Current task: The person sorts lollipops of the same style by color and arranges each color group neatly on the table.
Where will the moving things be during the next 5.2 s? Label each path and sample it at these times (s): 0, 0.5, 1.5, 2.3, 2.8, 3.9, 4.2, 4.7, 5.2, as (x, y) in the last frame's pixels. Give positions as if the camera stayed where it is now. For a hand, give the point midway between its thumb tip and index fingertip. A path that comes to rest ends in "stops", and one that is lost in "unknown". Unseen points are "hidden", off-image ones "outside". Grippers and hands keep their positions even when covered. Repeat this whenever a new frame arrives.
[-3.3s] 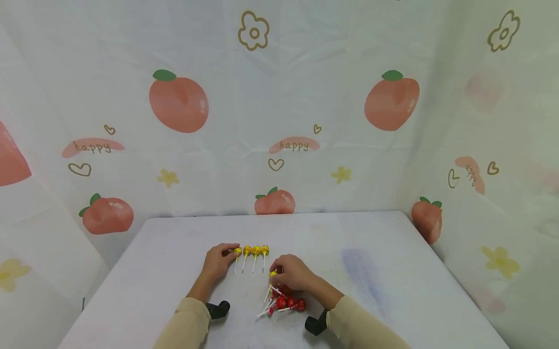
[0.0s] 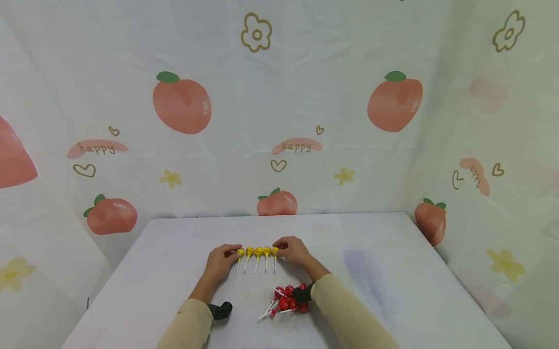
red lollipop: (303, 286) (303, 286) (303, 286) (303, 286) (303, 289) (304, 282) (303, 271) (300, 252) (301, 252)
right hand: (271, 252) (272, 250) (291, 264) (298, 291) (298, 292) (298, 286) (297, 273) (295, 252) (298, 250)

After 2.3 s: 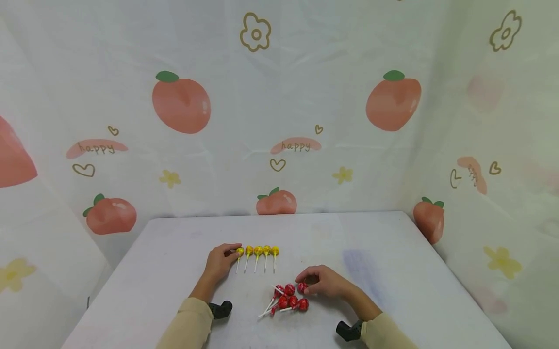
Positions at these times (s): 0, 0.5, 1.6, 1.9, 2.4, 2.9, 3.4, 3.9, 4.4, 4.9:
red lollipop: (303, 288) (302, 288) (303, 281) (303, 270) (299, 251) stops
right hand: (297, 290) (297, 290) (298, 284) (297, 272) (294, 251) stops

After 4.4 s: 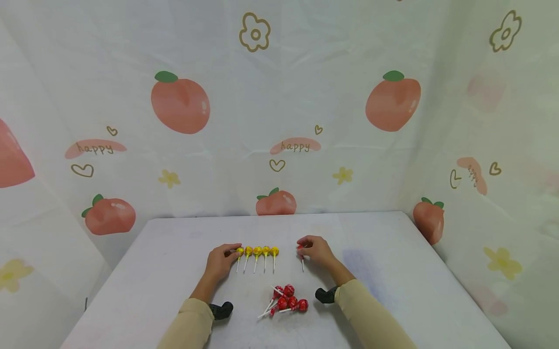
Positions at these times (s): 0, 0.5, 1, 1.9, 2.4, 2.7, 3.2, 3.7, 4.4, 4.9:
right hand: (295, 250) (296, 251) (295, 251) (297, 251) (298, 250) (298, 251) (297, 249) (291, 246) (283, 282) (283, 291)

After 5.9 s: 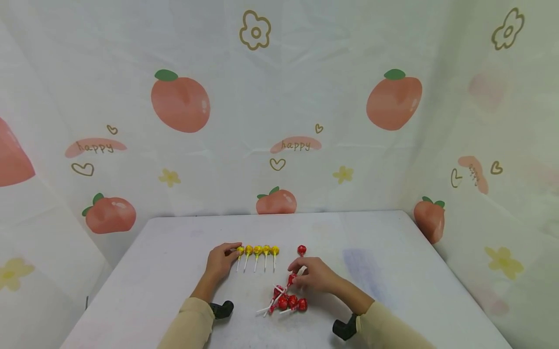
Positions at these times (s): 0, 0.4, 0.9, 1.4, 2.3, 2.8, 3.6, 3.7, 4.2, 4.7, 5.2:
red lollipop: (292, 281) (295, 271) (303, 260) (312, 252) stops
right hand: (287, 280) (291, 271) (297, 261) (306, 251) (307, 250) (308, 250) (305, 241) (302, 240) (280, 255) (271, 280) (269, 293)

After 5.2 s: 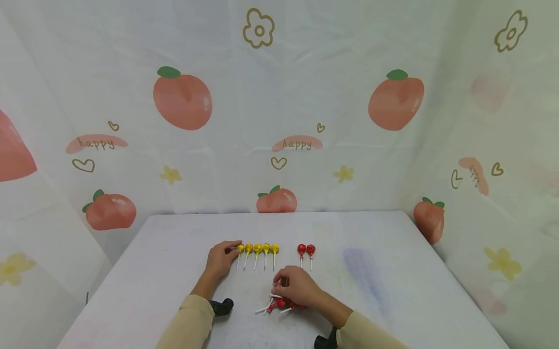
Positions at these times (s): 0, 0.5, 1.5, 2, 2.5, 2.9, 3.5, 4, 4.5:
red lollipop: (278, 289) (279, 286) (295, 250) (311, 243) (322, 249) stops
right hand: (269, 291) (270, 291) (289, 250) (306, 242) (319, 246) stops

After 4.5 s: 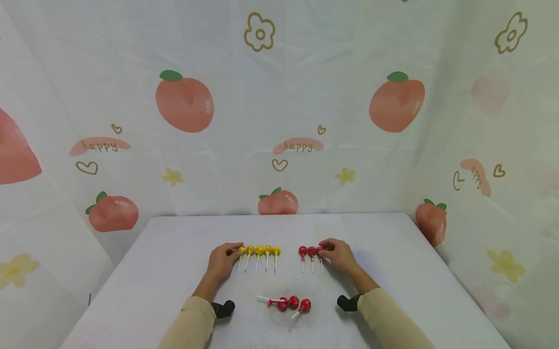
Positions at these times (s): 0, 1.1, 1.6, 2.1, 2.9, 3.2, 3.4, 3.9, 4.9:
red lollipop: (293, 302) (293, 302) (293, 302) (293, 302) (293, 302) (292, 303) (292, 303) (292, 301) (307, 258)
right hand: (317, 251) (318, 251) (317, 251) (308, 247) (284, 291) (283, 301) (283, 306) (285, 303) (303, 256)

